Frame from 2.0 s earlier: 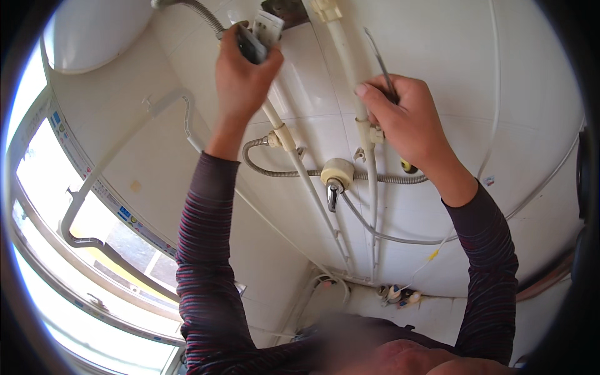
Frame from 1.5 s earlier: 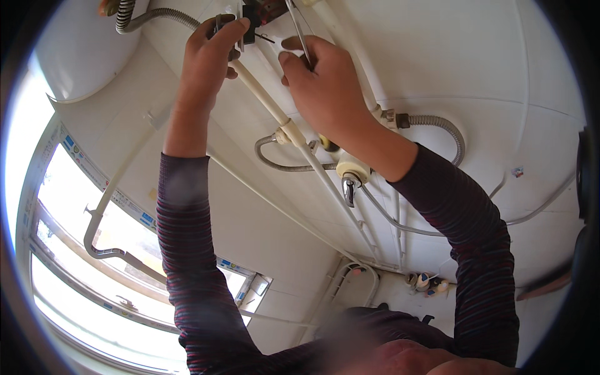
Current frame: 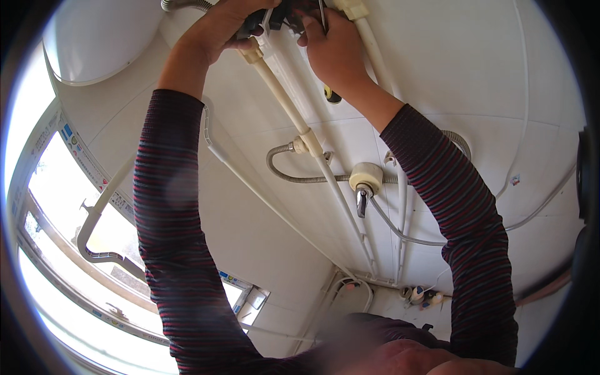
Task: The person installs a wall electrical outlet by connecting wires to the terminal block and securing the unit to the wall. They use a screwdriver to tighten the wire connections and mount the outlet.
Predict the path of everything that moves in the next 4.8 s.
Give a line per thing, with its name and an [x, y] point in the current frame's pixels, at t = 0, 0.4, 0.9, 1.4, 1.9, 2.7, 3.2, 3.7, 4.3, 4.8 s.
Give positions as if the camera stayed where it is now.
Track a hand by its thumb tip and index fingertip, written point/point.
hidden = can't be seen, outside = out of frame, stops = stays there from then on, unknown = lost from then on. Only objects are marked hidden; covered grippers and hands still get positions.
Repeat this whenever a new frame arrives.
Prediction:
yellow and black screwdriver: [326, 36] [328, 38] [335, 44] [330, 45] [340, 44] [356, 81] [302, 26] [312, 35] [324, 58] outside
dark gray square electrical module: [249, 23] [238, 26] hidden hidden hidden [247, 43] [233, 91] [239, 70] [241, 102] [241, 99]
white wall outlet: [271, 18] [259, 17] [270, 7] [302, 28] [339, 58] stops
red wire with stripped end: [292, 27] [286, 26] [309, 40] [301, 42] [309, 37] [291, 32] [286, 30] [291, 34] hidden hidden
left hand: outside/[270, 11] outside/[259, 9] outside outside outside outside/[264, 6] [188, 71]/[258, 55] [216, 39]/[258, 48] [198, 82]/[240, 78] [198, 79]/[244, 67]
right hand: [307, 22]/[305, 26] [312, 27]/[314, 33] [318, 41]/[321, 41] [307, 44]/[309, 42] [313, 40]/[318, 38] [301, 29]/[298, 15] [292, 31]/[295, 26] [297, 36]/[300, 32] [290, 21]/[296, 19] outside/[310, 0]

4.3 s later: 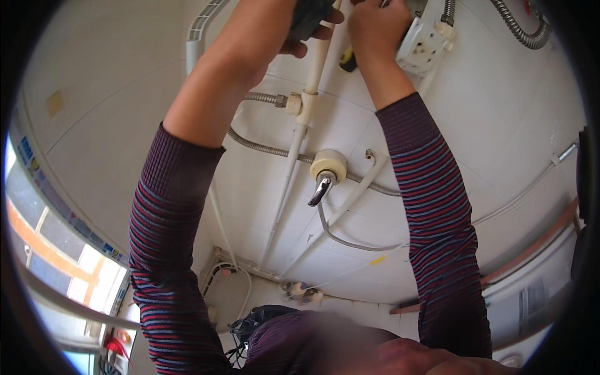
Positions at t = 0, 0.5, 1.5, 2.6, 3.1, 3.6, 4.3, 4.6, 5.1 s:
yellow and black screwdriver: [361, 39] [438, 29] [404, 30] [414, 39] [416, 38] [416, 36] [426, 42] stops
dark gray square electrical module: [309, 14] [324, 13] outside outside outside outside outside outside outside
right hand: outside outside [389, 4]/[385, 10] outside/[399, 4] [400, 4]/[401, 8] outside/[407, 1] outside outside outside/[412, 2]

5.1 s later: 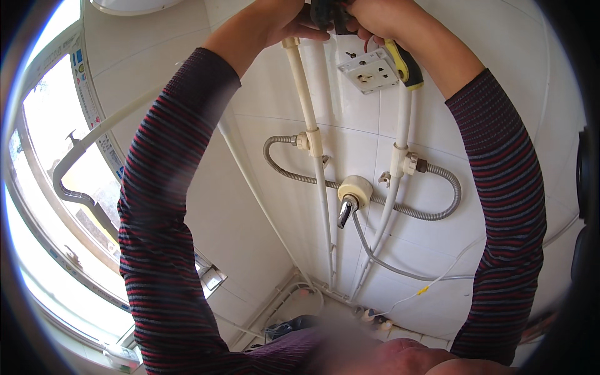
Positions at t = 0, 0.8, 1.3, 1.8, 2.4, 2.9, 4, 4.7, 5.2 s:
yellow and black screwdriver: [389, 43] [389, 42] [393, 42] [395, 44] [402, 33] [403, 34] [470, 218] [454, 112] [402, 8]
dark gray square electrical module: [323, 12] [334, 10] [339, 11] [342, 11] [338, 3] [346, 9] [343, 12] [351, 15] [348, 14]
left hand: outside outside outside outside [354, 12]/outside [360, 19]/outside [355, 29]/outside stops
right hand: [350, 3]/[357, 11] outside/[354, 11] [361, 13]/[362, 20] [359, 7]/[356, 12] [365, 2]/[364, 9] [369, 9]/[369, 20] [467, 242]/[474, 236] [508, 8]/outside [466, 9]/[471, 1]

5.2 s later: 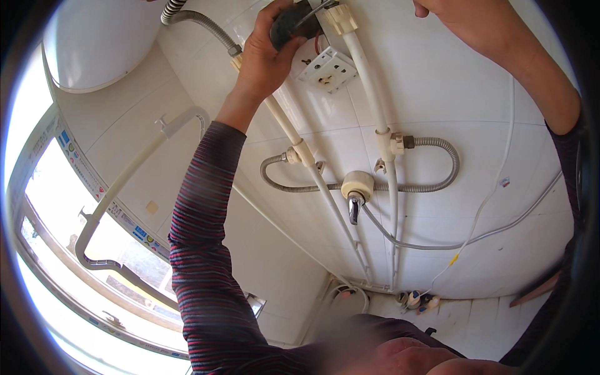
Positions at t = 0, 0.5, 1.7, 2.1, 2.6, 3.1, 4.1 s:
yellow and black screwdriver: [323, 6] [311, 15] [307, 22] [306, 21] [312, 19] [321, 21] hidden
left hand: [302, 38]/[289, 3] [304, 38]/[292, 3] [306, 39]/[294, 4] [309, 38]/[295, 2] [312, 33]/[296, 5] [269, 7]/[301, 3] [260, 11]/[295, 4]

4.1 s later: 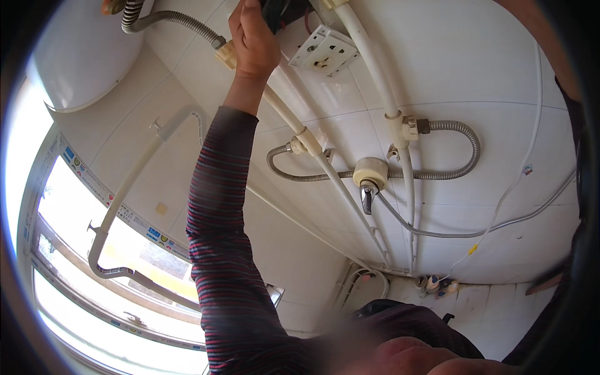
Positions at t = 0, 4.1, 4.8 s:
dark gray square electrical module: [274, 12] hidden [267, 31]
left hand: outside outside [256, 7]/[246, 2]

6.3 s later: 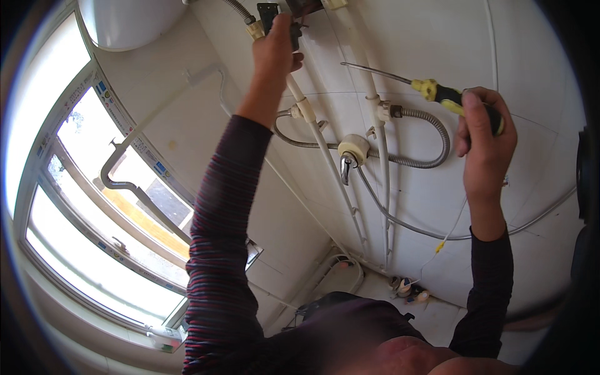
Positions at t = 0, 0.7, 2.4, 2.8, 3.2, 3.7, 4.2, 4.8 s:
yellow and black screwdriver: [425, 88] [354, 31] [331, 32] [327, 32] [324, 33] [335, 28] [328, 22] hidden
white wall outlet: hidden hidden [281, 31] [283, 32] [281, 33] [281, 25] [282, 18] [285, 18]
left hand: [283, 16]/[292, 32] [273, 22]/[288, 35] [291, 38]/[290, 41] [292, 38]/[290, 38] [289, 37]/[286, 35] [287, 26]/[271, 7] [276, 21]/[280, 18] [275, 20]/[281, 19]
right hand: [464, 93]/[463, 96] [374, 37]/[385, 35] [371, 53]/[387, 56] [364, 51]/[366, 53] [363, 51]/[364, 28] [362, 38]/[370, 14] [335, 18]/[363, 2] [343, 24]/[357, 14]

